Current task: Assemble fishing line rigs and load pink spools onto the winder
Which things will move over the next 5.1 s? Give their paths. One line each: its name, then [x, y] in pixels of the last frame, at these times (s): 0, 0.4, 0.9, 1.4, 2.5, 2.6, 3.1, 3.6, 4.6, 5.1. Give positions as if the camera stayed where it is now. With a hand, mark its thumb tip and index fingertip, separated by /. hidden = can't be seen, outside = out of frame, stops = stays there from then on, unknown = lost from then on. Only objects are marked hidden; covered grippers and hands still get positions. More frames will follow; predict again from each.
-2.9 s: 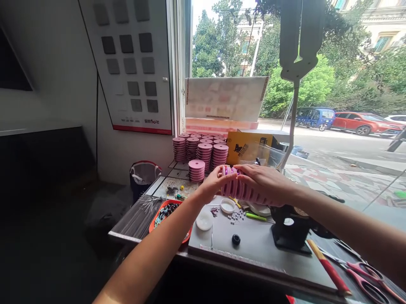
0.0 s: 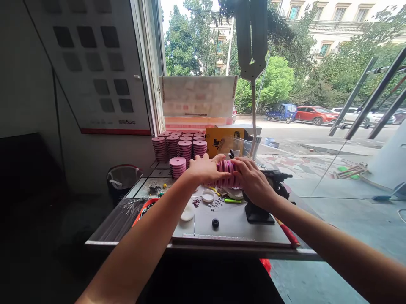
small round black nut: [215, 223] [215, 223] [215, 223] [215, 223] [215, 223] [215, 223] [215, 223] [208, 205] [195, 174] hidden
left hand: [234, 176]/[224, 157] [238, 175]/[227, 157] [242, 176]/[230, 158] [242, 178]/[235, 158] [232, 145]/[226, 143] [214, 132]/[218, 137] [198, 189]/[200, 186] [193, 195]/[193, 196] [190, 160]/[193, 155] [198, 165]/[197, 180]
right hand: [235, 171]/[229, 163] [244, 168]/[236, 161] [244, 172]/[235, 162] [245, 169]/[233, 163] [234, 168]/[227, 156] [217, 168]/[214, 153] [195, 182]/[202, 169] [196, 183]/[200, 169] stops

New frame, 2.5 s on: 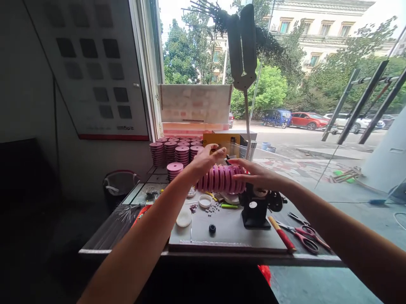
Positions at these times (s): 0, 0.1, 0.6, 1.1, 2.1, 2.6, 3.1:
small round black nut: [213, 229] [213, 229] [213, 229] [204, 210] [191, 179] hidden hidden
left hand: [226, 152]/[222, 150] [209, 139]/[214, 144] [194, 195]/[197, 192] [190, 201]/[190, 202] [187, 167]/[190, 161] [194, 171]/[194, 186] [194, 174]/[195, 184]
right hand: [229, 174]/[223, 162] [213, 174]/[210, 159] [192, 188]/[199, 175] [192, 189]/[196, 175] stops

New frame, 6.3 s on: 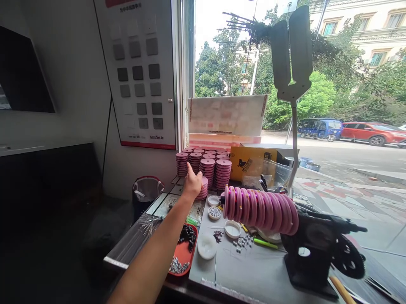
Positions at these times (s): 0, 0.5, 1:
left hand: [201, 172]/[189, 161] [210, 174]/[208, 163] [219, 179]/[222, 182]

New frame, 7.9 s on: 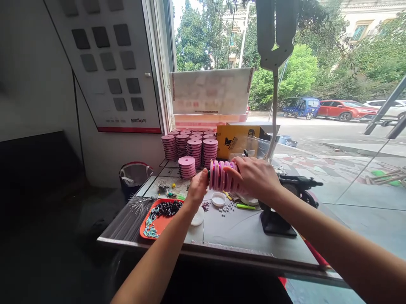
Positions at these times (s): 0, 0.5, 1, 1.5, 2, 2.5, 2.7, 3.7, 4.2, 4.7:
left hand: [206, 167]/[209, 180] [240, 198]/[242, 200] [238, 194]/[233, 206] [238, 194]/[235, 205] [241, 194]/[232, 202] [241, 194]/[235, 203] [240, 194]/[233, 204] [241, 266]/[248, 267] [235, 281]/[241, 254] [246, 263]/[246, 282]
right hand: [225, 166]/[237, 167] [226, 169]/[234, 164] [279, 217]/[271, 204] [273, 223]/[271, 211] [247, 195]/[247, 191] [249, 194]/[251, 206] [255, 196]/[257, 214] [245, 271]/[235, 303] unknown

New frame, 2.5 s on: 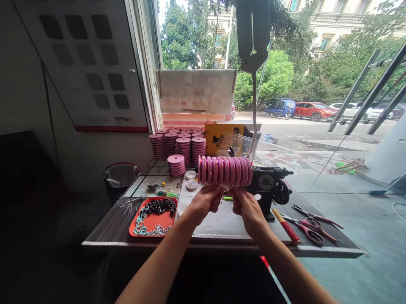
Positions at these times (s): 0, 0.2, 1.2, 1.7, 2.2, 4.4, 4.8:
left hand: [225, 186]/[221, 195] [225, 186]/[219, 196] [226, 250]/[233, 251] [222, 263]/[227, 240] [232, 247]/[231, 264] [226, 254]/[229, 272] [226, 253]/[227, 267]
right hand: [233, 186]/[235, 196] [238, 187]/[240, 203] [229, 252]/[222, 282] unknown

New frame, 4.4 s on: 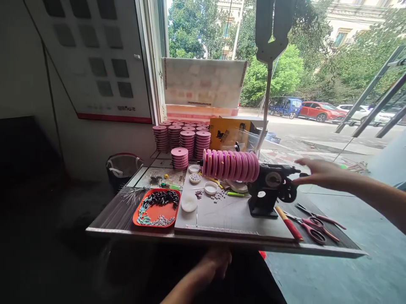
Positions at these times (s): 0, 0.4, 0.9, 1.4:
right hand: [289, 171]/[290, 163] [222, 153]/[228, 160] [223, 151]/[231, 160] [224, 151]/[232, 159]

